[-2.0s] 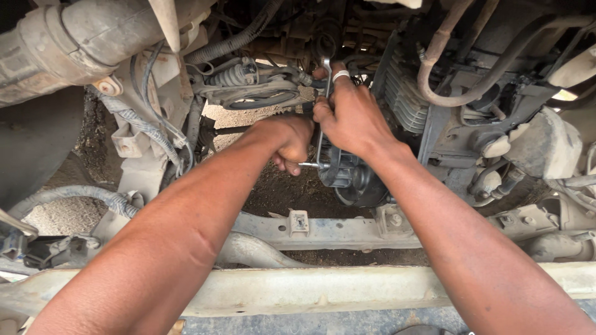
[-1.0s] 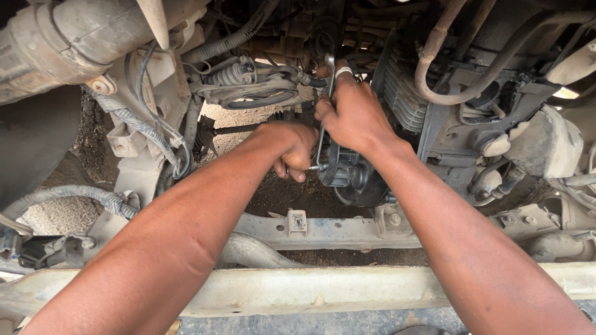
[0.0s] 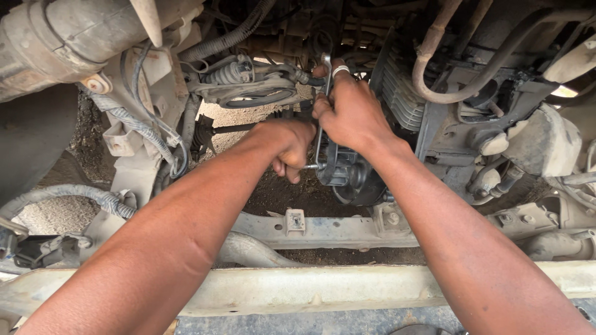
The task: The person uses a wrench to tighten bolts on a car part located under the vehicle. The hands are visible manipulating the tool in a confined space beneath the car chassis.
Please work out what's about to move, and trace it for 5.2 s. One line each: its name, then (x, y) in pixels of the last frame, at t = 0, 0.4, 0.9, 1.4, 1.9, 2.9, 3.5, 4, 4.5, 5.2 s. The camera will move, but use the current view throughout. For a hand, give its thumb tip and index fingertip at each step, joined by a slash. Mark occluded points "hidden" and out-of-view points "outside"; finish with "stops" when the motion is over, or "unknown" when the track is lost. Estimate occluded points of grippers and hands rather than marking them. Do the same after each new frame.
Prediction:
silver ring wrench: (323, 111) (322, 110) (325, 111) (322, 111) (320, 111) (321, 113) (323, 115) (325, 110) (326, 129) (334, 138)
left hand: (292, 179)/(294, 154) (294, 169)/(295, 156) (292, 175)/(292, 164) (292, 176)/(294, 146) (295, 169)/(291, 168) (297, 184)/(290, 164) (304, 178)/(285, 167) (301, 174)/(283, 167) (282, 167)/(289, 151) (283, 168)/(293, 150)
right hand: (319, 105)/(322, 74) (321, 104)/(321, 75) (322, 103)/(327, 72) (319, 102)/(322, 70) (319, 102)/(330, 60) (318, 99)/(323, 64) (322, 100)/(324, 68) (327, 93)/(322, 61) (327, 119)/(330, 104) (333, 127)/(342, 137)

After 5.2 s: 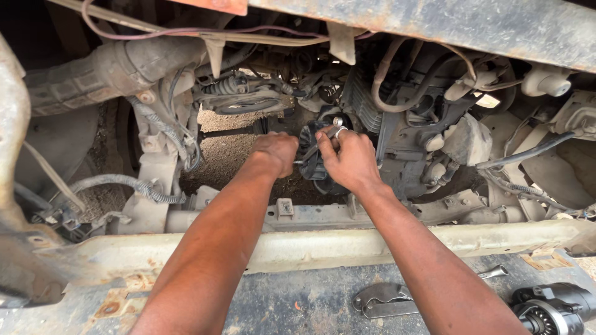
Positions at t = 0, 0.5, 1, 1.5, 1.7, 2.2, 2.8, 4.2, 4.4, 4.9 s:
silver ring wrench: (321, 143) (320, 140) (321, 138) (319, 139) (319, 139) (320, 139) (317, 138) (292, 120) (292, 172) (296, 122)
left hand: (280, 167)/(287, 152) (281, 171)/(284, 162) (278, 164)/(287, 151) (278, 165)/(289, 154) (280, 165)/(289, 157) (281, 171)/(286, 162) (288, 157)/(293, 153) (272, 171)/(276, 170) (272, 167)/(277, 161) (274, 165)/(279, 155)
right hand: (320, 136)/(327, 143) (322, 132)/(332, 146) (321, 131)/(332, 149) (320, 131)/(330, 146) (321, 132)/(331, 147) (322, 133)/(331, 148) (320, 130)/(329, 145) (291, 105)/(289, 111) (291, 185)/(287, 184) (293, 101)/(295, 109)

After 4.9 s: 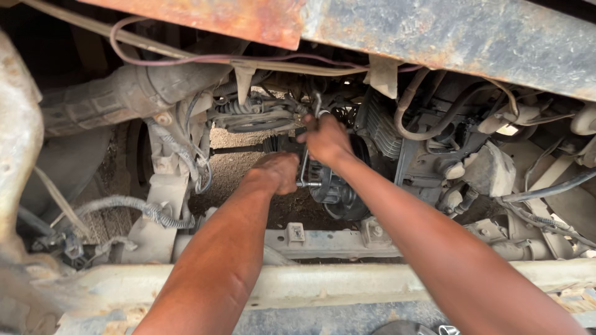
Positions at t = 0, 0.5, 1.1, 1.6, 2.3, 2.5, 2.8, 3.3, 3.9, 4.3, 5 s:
silver ring wrench: (309, 140) (307, 217) (306, 139) (312, 214) (305, 139) (307, 200) (318, 152) (304, 137) (310, 213) (315, 143) (311, 210)
left hand: (284, 184)/(290, 173) (287, 185)/(288, 175) (288, 186)/(290, 175) (289, 190)/(290, 176) (294, 195)/(290, 173) (298, 166)/(293, 165) (295, 193)/(291, 172) (302, 193)/(292, 179) (291, 191)/(286, 188) (286, 190)/(290, 183) (291, 189)/(291, 175)
right hand: (308, 119)/(308, 127) (311, 219)/(304, 219) (304, 117)/(307, 120) (320, 236)/(317, 233) (304, 112)/(307, 123) (305, 211)/(299, 212) (316, 141)/(319, 133) (298, 111)/(299, 123) (320, 227)/(308, 223) (315, 117)/(313, 125) (327, 227)/(315, 224)

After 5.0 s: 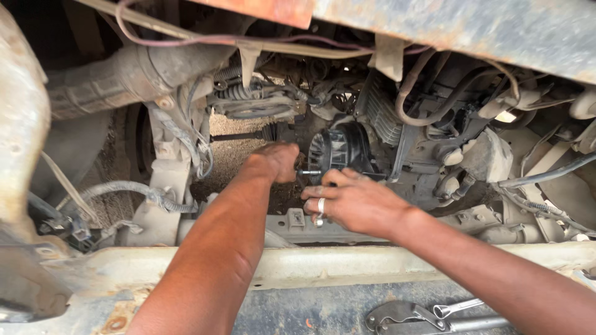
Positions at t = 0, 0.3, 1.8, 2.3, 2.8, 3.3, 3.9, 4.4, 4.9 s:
silver ring wrench: (311, 198) (320, 145) (310, 132) (310, 192) (299, 131) (318, 155) (296, 131) (297, 128) (304, 195)
left hand: (290, 178)/(290, 164) (284, 172)/(289, 160) (286, 174)/(288, 167) (289, 179)/(290, 166) (291, 183)/(288, 178) (287, 180)/(288, 166) (293, 185)/(289, 175) (294, 183)/(290, 172) (286, 182)/(291, 169)
right hand: (327, 215)/(315, 212) (326, 141)/(322, 142) (318, 99)/(311, 114) (320, 213)/(316, 203) (294, 99)/(295, 106) (322, 141)/(318, 150) (290, 96)/(301, 99) (295, 92)/(301, 105) (305, 220)/(302, 206)

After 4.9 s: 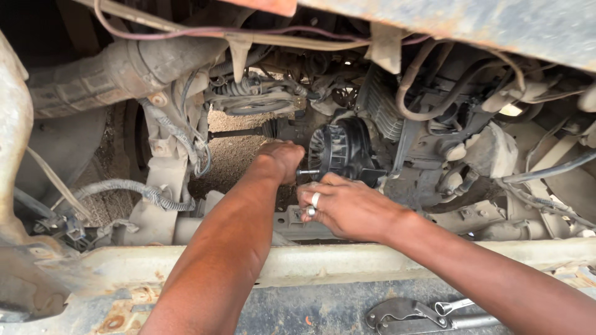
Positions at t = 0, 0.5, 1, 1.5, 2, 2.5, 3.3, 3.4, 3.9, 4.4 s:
silver ring wrench: (305, 193) (317, 131) (306, 126) (304, 140) (311, 182) (305, 129) (303, 127) (303, 126) (299, 124) (311, 153)
right hand: (306, 218)/(303, 204) (310, 92)/(309, 113) (304, 100)/(304, 112) (306, 126)/(303, 137) (316, 198)/(318, 194) (302, 94)/(306, 104) (299, 100)/(304, 102) (303, 98)/(313, 99) (296, 94)/(302, 85) (311, 153)/(309, 149)

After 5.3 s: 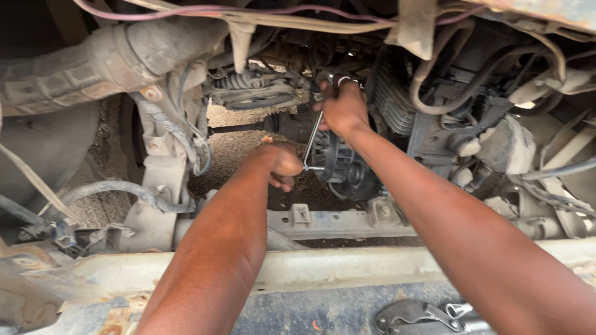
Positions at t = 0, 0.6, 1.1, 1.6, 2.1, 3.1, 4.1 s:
silver ring wrench: (318, 122) (305, 121) (297, 121) (307, 198) (317, 173) (303, 135) (302, 130)
left hand: (292, 174)/(289, 178) (284, 189)/(293, 183) (287, 188)/(294, 176) (289, 187)/(296, 178) (288, 177)/(293, 167) (287, 172)/(288, 164) (283, 175)/(293, 162)
right hand: (322, 84)/(319, 88) (304, 89)/(309, 89) (294, 93)/(302, 93) (332, 204)/(306, 204) (326, 176)/(317, 175) (295, 121)/(302, 125) (298, 89)/(302, 110)

